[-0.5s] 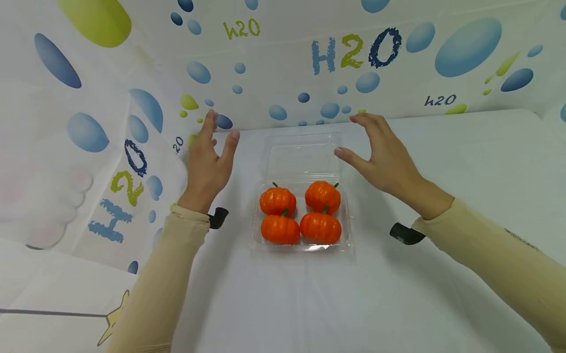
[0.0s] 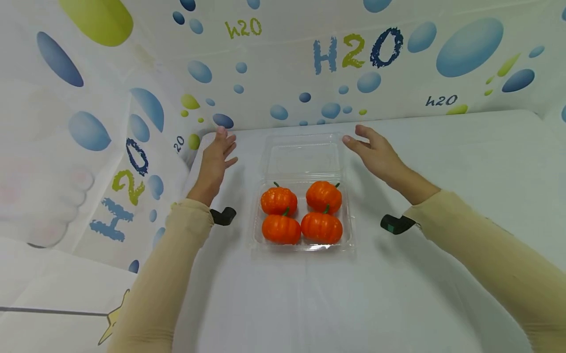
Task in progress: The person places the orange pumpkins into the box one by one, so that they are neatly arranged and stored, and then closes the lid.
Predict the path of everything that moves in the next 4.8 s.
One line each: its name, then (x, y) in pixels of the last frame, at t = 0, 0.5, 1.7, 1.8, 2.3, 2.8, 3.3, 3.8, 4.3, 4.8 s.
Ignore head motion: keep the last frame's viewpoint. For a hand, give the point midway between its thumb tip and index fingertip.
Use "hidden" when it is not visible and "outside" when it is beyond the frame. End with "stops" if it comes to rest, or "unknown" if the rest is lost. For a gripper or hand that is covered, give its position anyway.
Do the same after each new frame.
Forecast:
clear plastic hinged box lid: (303, 157) (303, 157) (300, 150) (299, 147) (296, 139) (295, 149) (297, 161) (297, 181) (300, 203) (301, 212)
left hand: (220, 130) (227, 149) (230, 147) (229, 145) (225, 140) (211, 143) (216, 161) (226, 182) (237, 207) (242, 230)
right hand: (344, 133) (346, 143) (343, 141) (344, 140) (345, 135) (350, 139) (352, 157) (353, 177) (354, 208) (349, 232)

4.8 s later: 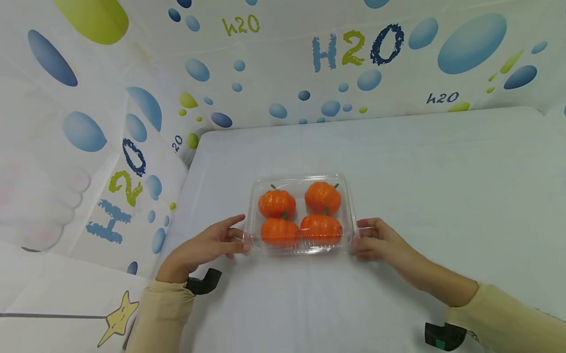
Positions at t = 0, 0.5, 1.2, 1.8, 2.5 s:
left hand: (241, 230) (245, 252) (245, 255) (244, 254) (243, 249)
right hand: (349, 233) (344, 251) (344, 254) (343, 255) (346, 250)

